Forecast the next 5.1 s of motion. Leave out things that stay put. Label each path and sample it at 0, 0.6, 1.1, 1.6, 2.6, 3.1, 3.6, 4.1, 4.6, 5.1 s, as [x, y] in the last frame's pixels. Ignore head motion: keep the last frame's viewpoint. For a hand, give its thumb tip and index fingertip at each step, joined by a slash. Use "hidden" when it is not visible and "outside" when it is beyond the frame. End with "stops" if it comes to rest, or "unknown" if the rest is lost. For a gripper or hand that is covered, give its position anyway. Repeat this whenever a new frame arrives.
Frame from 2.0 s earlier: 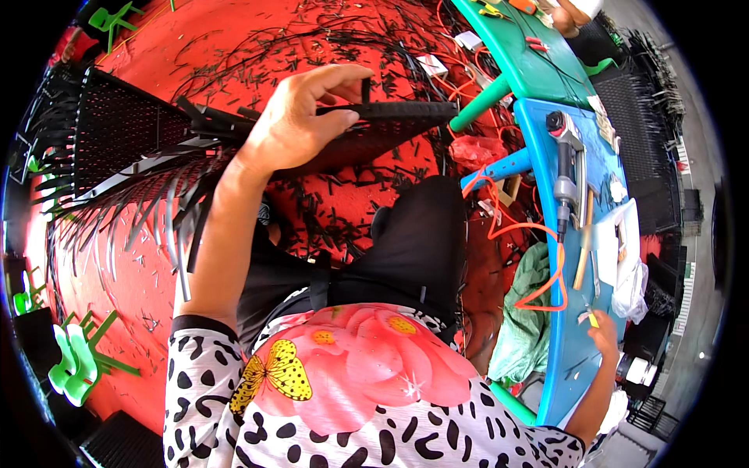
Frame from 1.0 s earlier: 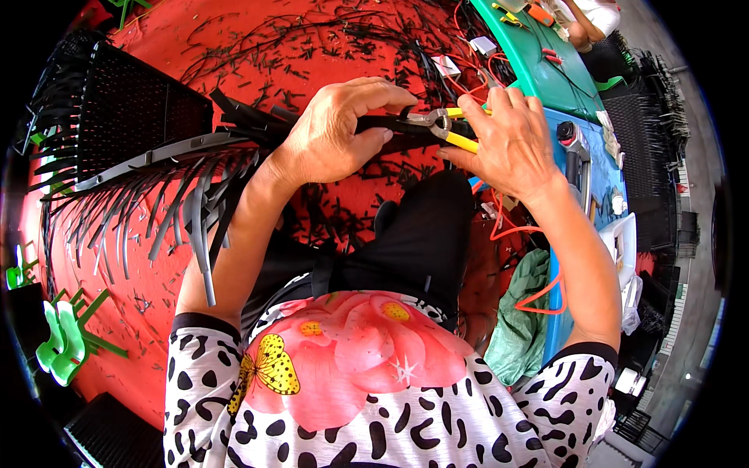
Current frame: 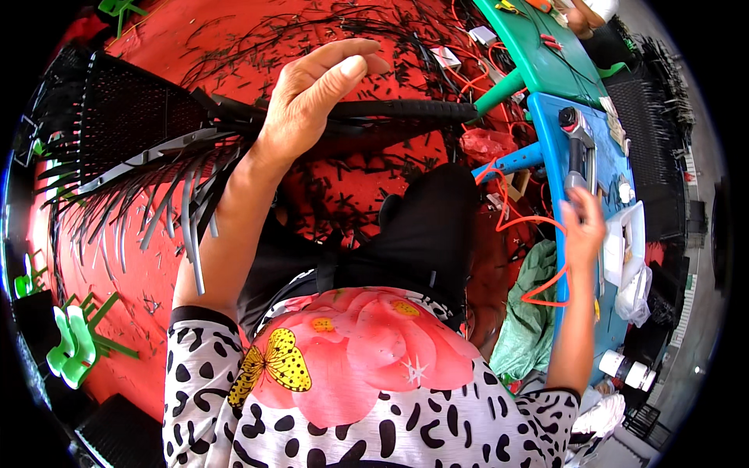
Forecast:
black woven rattan chair frame: [181, 123] [174, 132] [166, 140] [165, 161] [200, 148] [200, 136] [200, 133] [204, 132] [195, 134] [183, 143]
left hand: [355, 58]/[379, 44] [377, 111]/[380, 37] [376, 115]/[379, 93] [381, 159]/[369, 151] [363, 158]/[391, 131] [361, 146]/[389, 119] [354, 143]/[391, 116] [353, 145]/[390, 120] [354, 139]/[381, 117] [358, 148]/[376, 128]
right hand: [562, 208]/[573, 194] [391, 129]/[387, 114] [409, 106]/[408, 105] [419, 133]/[414, 153] [357, 94]/[387, 103] [397, 94]/[380, 83] [387, 105]/[375, 99] [390, 124]/[376, 125] [390, 149]/[392, 130] [407, 128]/[413, 127]

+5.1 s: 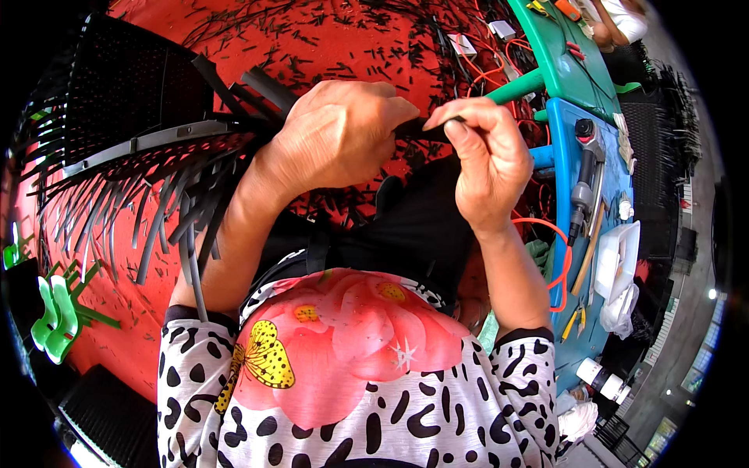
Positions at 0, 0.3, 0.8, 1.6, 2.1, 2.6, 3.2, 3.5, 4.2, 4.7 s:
black woven rattan chair frame: [181, 111] [186, 109] [202, 104] [214, 109] [194, 114] [183, 117] [180, 120] [182, 124] [170, 135] [186, 92]
gray pneumatic staple gun with orange hose: [588, 167] [588, 167] [588, 167] [588, 167] [589, 169] [565, 178] [502, 159] [502, 163] [467, 215] [622, 178]
left hand: [380, 132]/[402, 112] [398, 138]/[393, 117] [385, 137]/[403, 108] [393, 115]/[409, 94] [398, 118]/[411, 96] [401, 110]/[411, 93] [413, 113]/[419, 103] [414, 116]/[421, 105] [400, 115]/[410, 99] [356, 106]/[365, 85]
right hand: [442, 121]/[449, 121] [415, 76]/[420, 81] [390, 91]/[401, 85] [549, 126]/[576, 125] [576, 171]/[583, 178] [541, 252]/[542, 238] [502, 262]/[503, 242] [501, 262]/[503, 245] [548, 240]/[543, 200] [565, 173]/[581, 175]

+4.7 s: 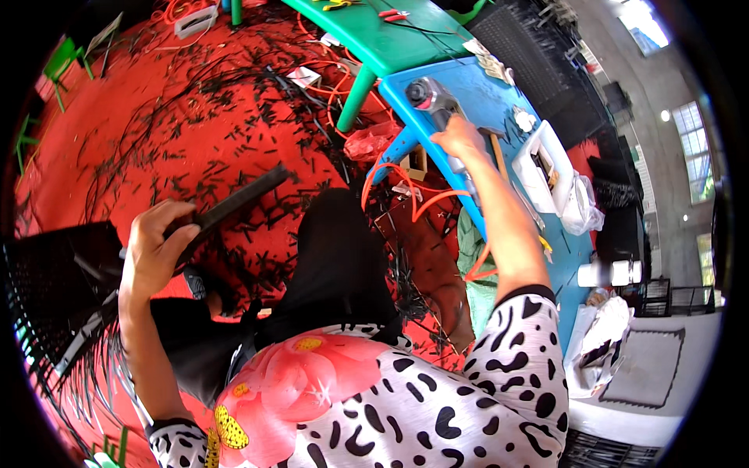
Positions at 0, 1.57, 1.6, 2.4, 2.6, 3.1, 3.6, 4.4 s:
black woven rattan chair frame: [94, 283] [78, 287] [78, 291] [81, 306] [82, 308] [79, 309] [79, 309] [82, 316]
yellow-handled cutting pliers: [545, 246] [583, 198] [570, 183] [179, 235] [182, 235] [503, 177] [466, 230] [466, 230]
gray pneumatic staple gun with orange hose: [447, 119] [404, 121] stops
left hand: [192, 232]/[191, 209] [175, 204]/[173, 154] [174, 204]/[172, 152] [180, 225]/[175, 157] [181, 226]/[178, 159] [168, 194]/[164, 152] [151, 196]/[159, 150] [210, 233]/[201, 220]
right hand: [435, 137]/[455, 126] [588, 190]/[579, 186] [582, 179]/[571, 174] [268, 199]/[261, 171] [268, 193]/[263, 173] [498, 160]/[513, 159] [203, 224]/[209, 188] [210, 202]/[215, 222]

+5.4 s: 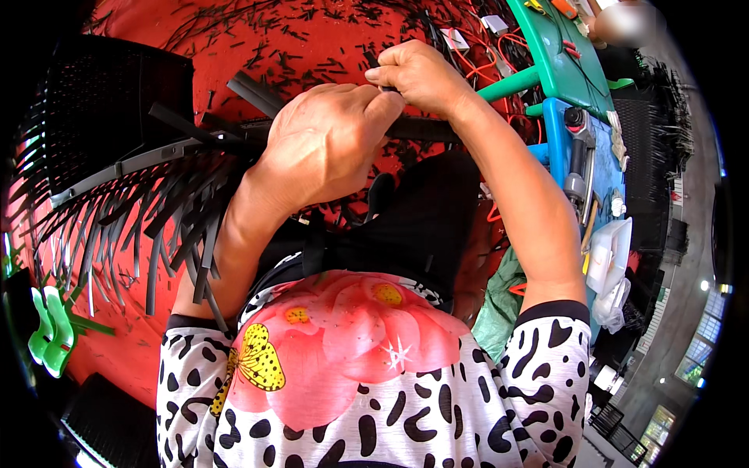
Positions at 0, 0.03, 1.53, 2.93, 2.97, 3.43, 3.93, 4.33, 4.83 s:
black woven rattan chair frame: [170, 126] [171, 124] [168, 117] [158, 121] [158, 120] [176, 111] [187, 84] [153, 101] [132, 111]
gray pneumatic staple gun with orange hose: [578, 154] [578, 154] [578, 154] [578, 154] [578, 154] [578, 154] [575, 152] [586, 168] [525, 171]
left hand: [376, 140]/[385, 118] [374, 139]/[389, 116] [354, 117]/[395, 99] [369, 125]/[380, 95] [368, 125]/[381, 96] [362, 116]/[377, 96] [353, 98]/[374, 50] [361, 99]/[388, 33] [372, 96]/[398, 30]
right hand: [364, 76]/[385, 88] [363, 77]/[384, 89] [404, 96]/[386, 91] [381, 90]/[380, 89] [379, 91]/[379, 92] [468, 77]/[473, 72] [555, 147]/[571, 158] [569, 178]/[575, 172] [514, 268]/[497, 206]

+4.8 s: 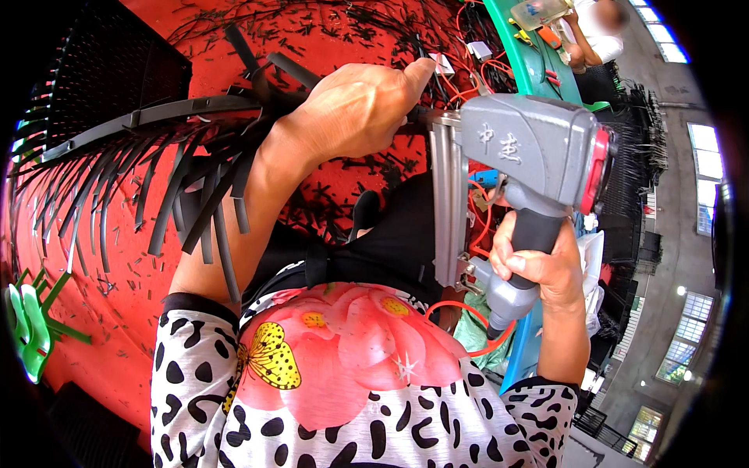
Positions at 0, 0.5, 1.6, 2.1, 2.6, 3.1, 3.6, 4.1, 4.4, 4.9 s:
black woven rattan chair frame: [170, 91] [165, 86] [199, 86] [179, 62] [209, 65] [194, 81] [196, 82] [188, 80] [188, 80] [174, 74]
yellow-handled cutting pliers: [556, 273] [556, 273] [556, 273] [556, 273] [582, 237] [458, 132] [485, 125] [562, 281] stops
gray pneumatic staple gun with orange hose: [524, 187] [514, 186] [552, 184] [556, 173] stops
left hand: [391, 117]/[423, 62] [394, 118]/[425, 65] [369, 114]/[391, 81] [328, 77]/[348, 45] [368, 78]/[398, 50] [369, 95]/[425, 70] [380, 87]/[428, 61] [415, 60]/[423, 44] [415, 62]/[421, 48] [446, 253]/[473, 232]
right hand: [517, 264]/[499, 216] [502, 252]/[491, 221] [539, 192]/[551, 189] [562, 220]/[581, 225] [563, 239]/[579, 225] [456, 162]/[470, 121] [482, 144]/[492, 114] [562, 235]/[573, 231] [397, 154]/[406, 134] [390, 114]/[398, 102]

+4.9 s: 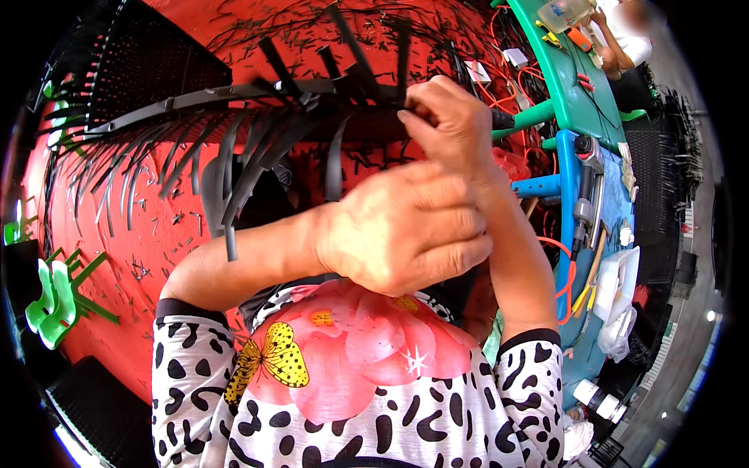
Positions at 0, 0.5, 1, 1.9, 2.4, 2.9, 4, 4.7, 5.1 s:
black woven rattan chair frame: [199, 80] [197, 78] [200, 111] [222, 115] [243, 100] [246, 89] [241, 92] [231, 107] [225, 119]
left hand: [448, 251]/[476, 230] [435, 163]/[451, 149] [404, 140]/[411, 125] [408, 152]/[412, 133] [408, 136]/[423, 113] [404, 120]/[424, 101] [394, 119]/[422, 107] [394, 133]/[418, 116] [401, 146]/[409, 127]
right hand: [405, 115]/[411, 102] [435, 89]/[437, 82] [457, 117]/[453, 129] [433, 67]/[438, 90] [395, 78]/[411, 84] [423, 90]/[403, 75] [420, 105]/[406, 97] [425, 151]/[433, 146] [434, 135]/[445, 133]

